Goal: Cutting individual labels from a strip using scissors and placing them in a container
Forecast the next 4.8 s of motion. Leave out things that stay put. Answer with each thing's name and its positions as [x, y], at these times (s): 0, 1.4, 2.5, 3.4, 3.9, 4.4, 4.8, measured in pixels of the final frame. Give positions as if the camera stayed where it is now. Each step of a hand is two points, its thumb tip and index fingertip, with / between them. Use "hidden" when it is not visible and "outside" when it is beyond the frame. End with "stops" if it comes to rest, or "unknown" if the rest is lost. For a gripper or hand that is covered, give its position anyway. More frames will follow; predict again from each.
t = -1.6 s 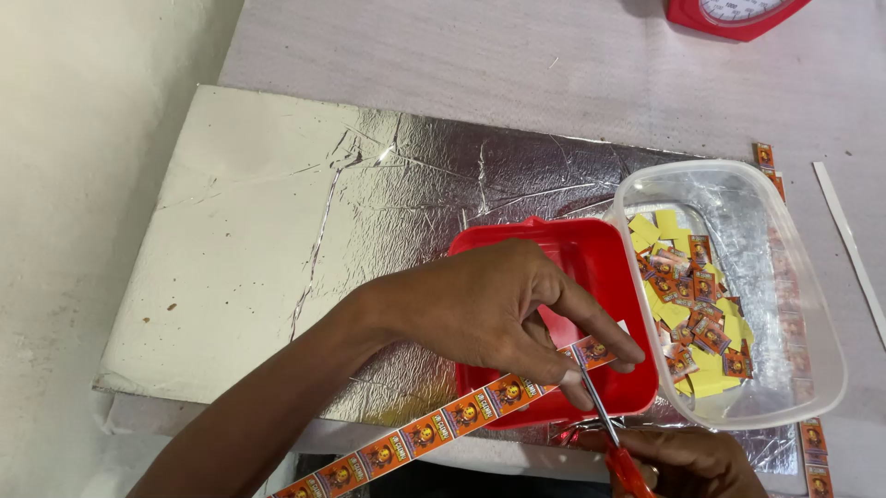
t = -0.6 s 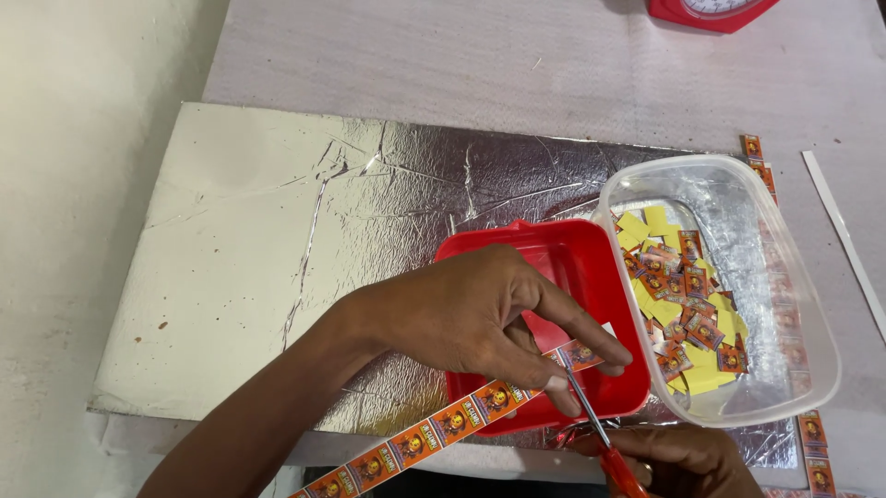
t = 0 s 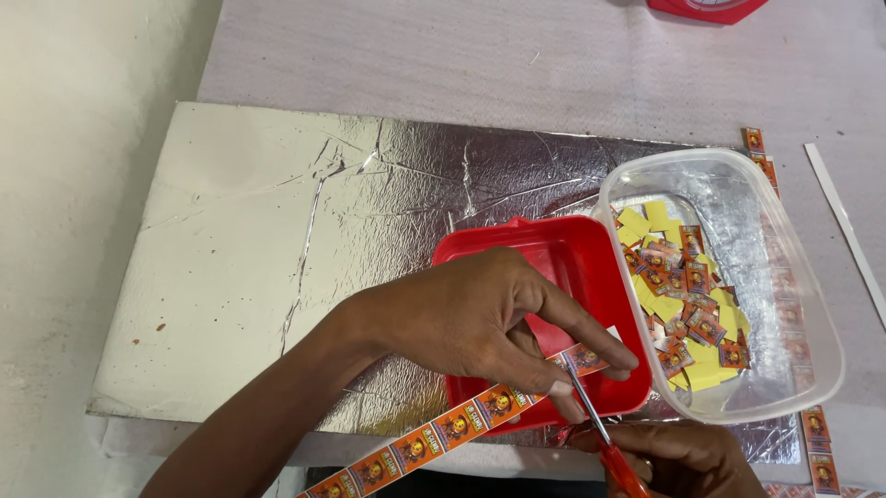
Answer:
red-handled scissors: [609, 445] [603, 446] [635, 469] [628, 449] [638, 443] [631, 437] [628, 437]
orange label strip: [446, 430] [449, 434] [365, 271] [372, 262] stops
single orange label: hidden [599, 363] [400, 99] [594, 321] [593, 345] stops
left hand: [560, 383]/[621, 374] [574, 406]/[628, 381] [427, 147]/[416, 83] [597, 338]/[603, 298] [593, 360]/[577, 361] stops
right hand: outside/[581, 432] outside/[591, 429] [640, 488]/[609, 465] outside/[604, 440] outside/[610, 433] [619, 497]/[599, 426] outside/[615, 417]

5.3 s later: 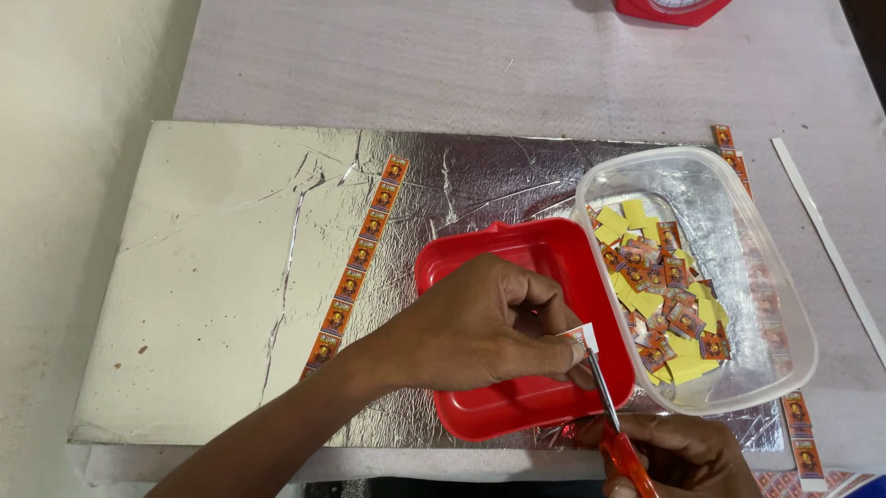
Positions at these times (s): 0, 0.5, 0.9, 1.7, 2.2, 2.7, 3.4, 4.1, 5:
single orange label: [577, 340] [581, 343] [584, 350] [584, 349] [583, 352] [584, 354] [591, 339] [576, 310] [588, 332]
left hand: [578, 356]/[556, 360] [581, 360]/[552, 361] [585, 369]/[552, 373] [588, 372]/[560, 374] [588, 375]/[554, 375] [588, 375]/[558, 377] [597, 356]/[590, 355] [586, 323]/[597, 289] [605, 340]/[588, 312]
right hand: [608, 490]/[585, 427] [605, 485]/[586, 422] [610, 492]/[597, 420] [602, 488]/[574, 426] [604, 487]/[583, 423] [603, 488]/[576, 432] [613, 485]/[589, 436] [609, 485]/[587, 431] [608, 485]/[611, 412]

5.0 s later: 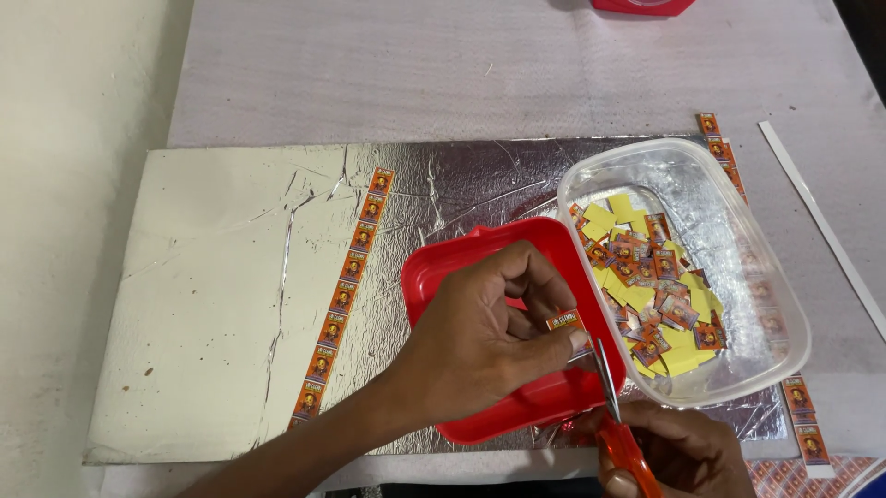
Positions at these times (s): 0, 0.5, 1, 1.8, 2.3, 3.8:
single orange label: [568, 332] [567, 334] [566, 335] [567, 335] [571, 334] [576, 355]
left hand: [584, 339]/[566, 313] [581, 343]/[561, 320] [584, 347]/[562, 321] [584, 346]/[560, 320] [585, 344]/[564, 319] [593, 369]/[575, 341]

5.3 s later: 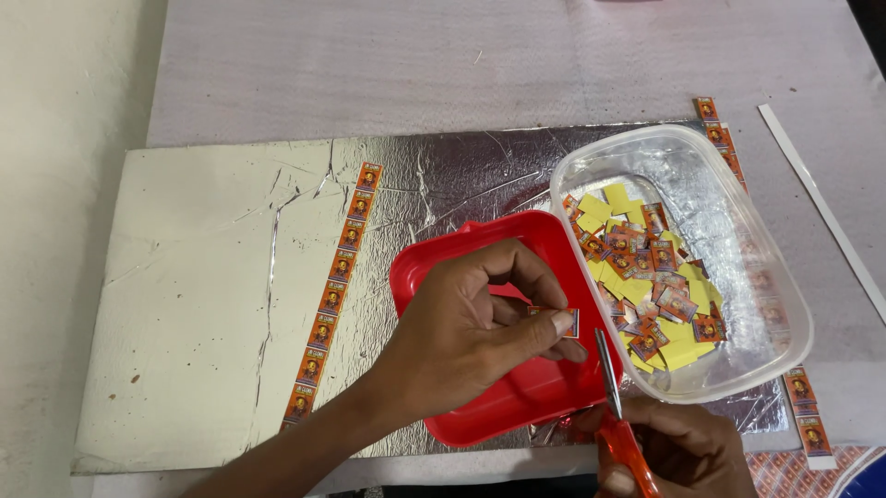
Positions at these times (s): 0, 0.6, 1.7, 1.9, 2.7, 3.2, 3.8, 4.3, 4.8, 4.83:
single orange label: [558, 322] [572, 337] [575, 342] [575, 342] [581, 352] [582, 354] [548, 300] [557, 323] stops
left hand: [570, 327]/[553, 310] [576, 336]/[553, 324] [578, 344]/[553, 331] [578, 344]/[553, 332] [585, 355]/[558, 342] [586, 359]/[559, 343] [561, 305]/[550, 280] [573, 331]/[555, 304] stops
right hand: [609, 479]/[598, 408] [604, 482]/[585, 423] [604, 482]/[603, 405] [603, 481]/[610, 403] [602, 485]/[611, 407] [595, 481]/[591, 413] [598, 481]/[584, 421] [599, 481]/[579, 423] [600, 481]/[593, 412] [600, 482]/[592, 413]

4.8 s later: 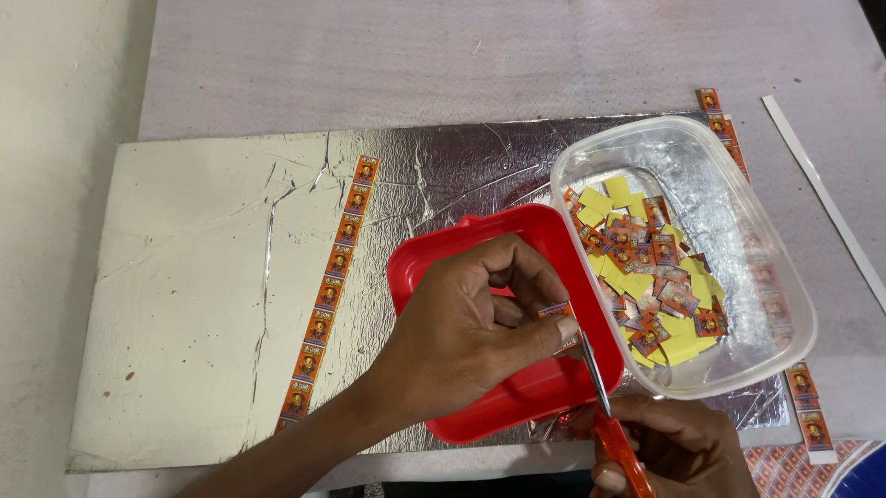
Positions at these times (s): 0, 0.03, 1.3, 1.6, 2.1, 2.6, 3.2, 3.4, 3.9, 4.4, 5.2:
single orange label: [559, 322] [559, 322] [558, 324] [557, 324] [569, 331] [572, 338] [576, 343] [575, 342] [578, 346] [582, 350] [550, 291]
left hand: [578, 331]/[559, 304] [578, 332]/[559, 304] [576, 334]/[559, 307] [576, 334]/[559, 308] [574, 325]/[551, 307] [581, 337]/[556, 314] [586, 345]/[557, 318] [585, 343]/[556, 317] [585, 347]/[565, 322] [591, 353]/[568, 327] [554, 284]/[571, 259]
right hand: [601, 477]/[594, 408] [600, 478]/[592, 409] [598, 477]/[585, 411] [600, 478]/[592, 408] [591, 474]/[578, 415] [595, 474]/[580, 420] [602, 480]/[590, 415] [604, 481]/[596, 408] [594, 477]/[581, 416] [596, 477]/[591, 409] [590, 470]/[581, 424]

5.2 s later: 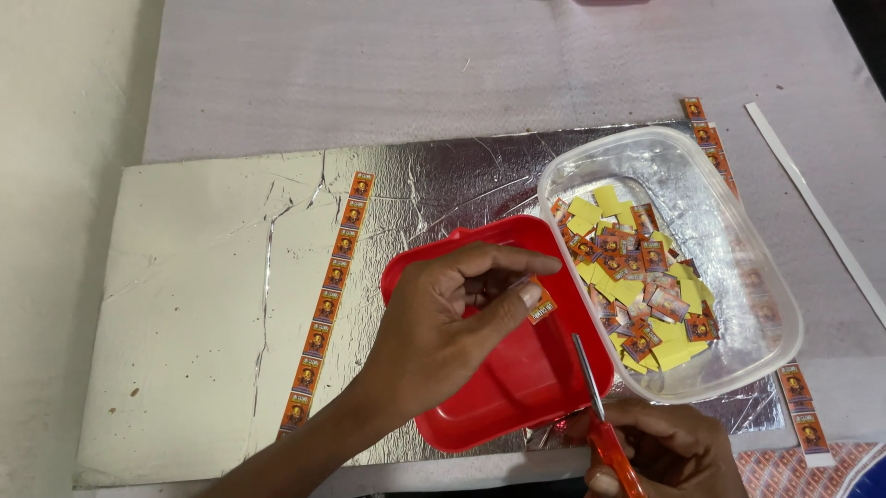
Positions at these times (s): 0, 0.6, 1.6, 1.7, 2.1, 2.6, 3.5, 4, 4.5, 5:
red-handled scissors: [602, 422] [593, 421] [579, 417] [582, 411] [580, 412] [565, 421] [578, 417] [574, 415] [598, 427] [600, 431]
orange label strip: [330, 299] [330, 299] [330, 299] [330, 299] [330, 299] [330, 299] [347, 220] [394, 346] [427, 393] [412, 411]
single orange label: [536, 300] [538, 290] [547, 304] [545, 302] [542, 269] hidden hidden hidden hidden hidden
left hand: [540, 293]/[555, 268] [537, 292]/[528, 277] [548, 310]/[530, 295] [544, 307]/[526, 295] [539, 276]/[538, 260] [706, 276]/[708, 265] [359, 221]/[348, 216] [503, 227]/[561, 184] [538, 375]/[609, 332] [522, 375]/[587, 335]
right hand: [585, 476]/[575, 430] [581, 477]/[568, 422] [571, 481]/[562, 425] [571, 470]/[571, 426] [570, 474]/[559, 424] [560, 483]/[555, 429] [566, 475]/[550, 416] [566, 476]/[559, 428] [626, 479]/[573, 429] [593, 487]/[577, 416]

